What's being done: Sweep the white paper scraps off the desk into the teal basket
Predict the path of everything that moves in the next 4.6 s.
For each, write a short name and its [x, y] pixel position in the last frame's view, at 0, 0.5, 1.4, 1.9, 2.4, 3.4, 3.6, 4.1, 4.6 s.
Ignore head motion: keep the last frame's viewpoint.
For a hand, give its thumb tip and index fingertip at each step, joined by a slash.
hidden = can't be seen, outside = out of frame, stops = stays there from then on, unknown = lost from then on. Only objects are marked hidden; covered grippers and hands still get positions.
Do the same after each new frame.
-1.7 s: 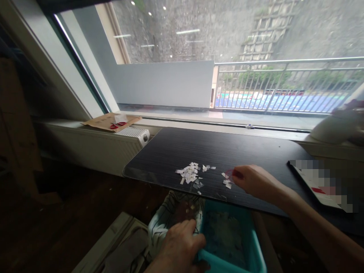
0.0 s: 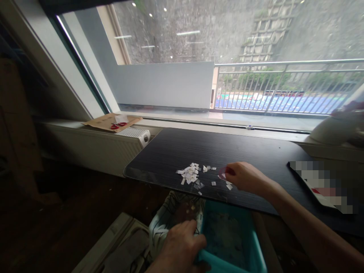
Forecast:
pink transparent protractor: [224, 173] [220, 167] [208, 161] [219, 165] [217, 169] [220, 167] [224, 169] [230, 167] [235, 165]
right hand: [228, 175]/[233, 181] [222, 168]/[225, 175] [211, 160]/[213, 165] [225, 166]/[229, 173] [219, 169]/[224, 176] [224, 169]/[227, 175] [227, 169]/[231, 176] [231, 169]/[235, 175] [236, 169]/[240, 174]

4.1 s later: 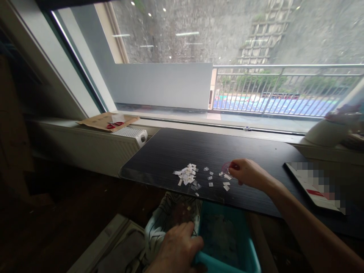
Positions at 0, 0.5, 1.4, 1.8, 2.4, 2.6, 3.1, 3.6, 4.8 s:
pink transparent protractor: [227, 168] [232, 166] [232, 169] [233, 166] [233, 167] [235, 167] [230, 168] [226, 169] [236, 198]
right hand: [228, 169]/[232, 176] [233, 169]/[237, 175] [233, 171]/[235, 176] [235, 168]/[237, 175] [236, 169]/[238, 175] [237, 169]/[239, 175] [232, 169]/[234, 175] [231, 169]/[232, 175] [242, 198]/[244, 206]

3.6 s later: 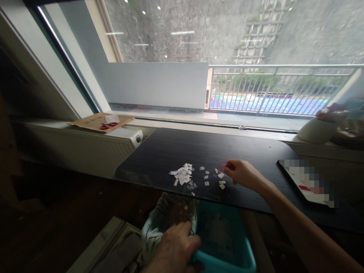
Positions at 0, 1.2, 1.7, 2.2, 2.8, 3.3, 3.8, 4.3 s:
pink transparent protractor: [222, 168] [232, 196] [228, 172] [223, 166] [226, 170] [216, 174] [217, 171] [227, 165]
left hand: [197, 272]/[194, 252] [196, 271]/[194, 254] outside/[195, 261] [195, 272]/[192, 256] stops
right hand: [227, 168]/[228, 174] [238, 196]/[240, 204] [235, 174]/[230, 169] [227, 168]/[226, 164] [231, 171]/[228, 166] [223, 173]/[220, 169] [223, 174]/[218, 171] [231, 169]/[227, 166]

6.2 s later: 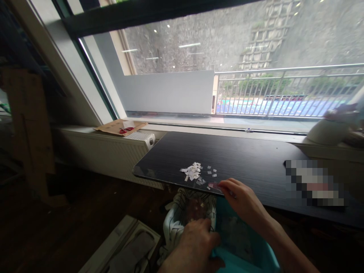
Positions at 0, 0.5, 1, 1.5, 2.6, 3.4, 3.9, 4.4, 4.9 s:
pink transparent protractor: [214, 186] [220, 182] [207, 182] [211, 185] [211, 179] [206, 190] [197, 187] [216, 177] [218, 179]
teal plastic basket: [240, 237] [242, 238] [239, 238] [241, 237] [239, 236] [236, 236] [229, 234] [238, 233] [245, 236]
left hand: [221, 272]/[216, 252] outside/[217, 253] outside/[216, 252] outside/[215, 252] [219, 272]/[214, 252] [217, 272]/[212, 250] [211, 265]/[207, 244] [218, 269]/[214, 249] outside/[219, 253]
right hand: [224, 188]/[219, 188] [226, 187]/[221, 187] [216, 185]/[211, 185] [219, 186]/[213, 186] [218, 180]/[212, 179] [215, 190]/[209, 190] [205, 186]/[200, 188] [222, 180]/[217, 179] [225, 181]/[219, 181]

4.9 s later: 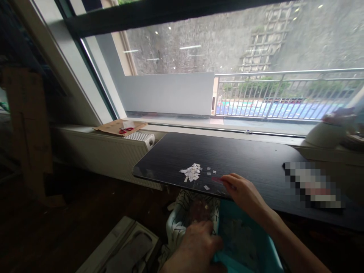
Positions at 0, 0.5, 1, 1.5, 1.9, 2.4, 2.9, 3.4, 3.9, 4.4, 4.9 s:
pink transparent protractor: [218, 180] [218, 169] [213, 165] [218, 185] [213, 193] [214, 187] [211, 185] [212, 183] [208, 190] [214, 171] [228, 173]
teal plastic basket: [245, 239] [244, 237] [241, 238] [242, 238] [241, 240] [242, 240] [242, 239] [241, 239] [238, 237] [231, 235] [232, 237]
white paper scraps: [192, 172] [192, 172] [192, 172] [192, 172] [192, 172] [192, 172] [192, 172] [192, 172] [192, 172] [204, 174] [208, 174]
left hand: outside/[218, 255] outside/[217, 254] outside/[214, 253] outside/[216, 255] outside/[216, 256] outside/[217, 254] outside/[217, 253] [220, 272]/[215, 251] [214, 272]/[212, 252] [206, 255]/[205, 250] [206, 254]/[203, 251]
right hand: [224, 183]/[218, 182] [225, 172]/[220, 172] [219, 167]/[215, 167] [225, 186]/[219, 186] [221, 195]/[215, 195] [223, 193]/[217, 192] [218, 189]/[212, 188] [220, 187]/[214, 187] [216, 192]/[209, 192] [217, 171]/[214, 172] [233, 173]/[231, 174]

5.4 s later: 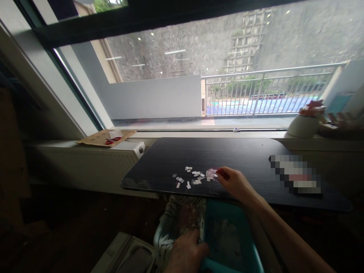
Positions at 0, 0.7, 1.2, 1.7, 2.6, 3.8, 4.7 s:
pink transparent protractor: [212, 174] [211, 177] [223, 180] [227, 183] [234, 196] [220, 171] [227, 170]
teal plastic basket: [230, 239] [229, 238] [227, 237] [223, 235] stops
left hand: [204, 269]/[202, 257] outside/[204, 260] outside/[202, 258] [201, 265]/[198, 252] [202, 261]/[200, 250] [204, 268]/[201, 253] [205, 270]/[203, 251]
right hand: [218, 176]/[214, 177] [217, 180]/[215, 183] [229, 180]/[227, 183] [236, 186]/[232, 186] [240, 197]/[236, 188] [225, 172]/[222, 167] [228, 171]/[226, 166]

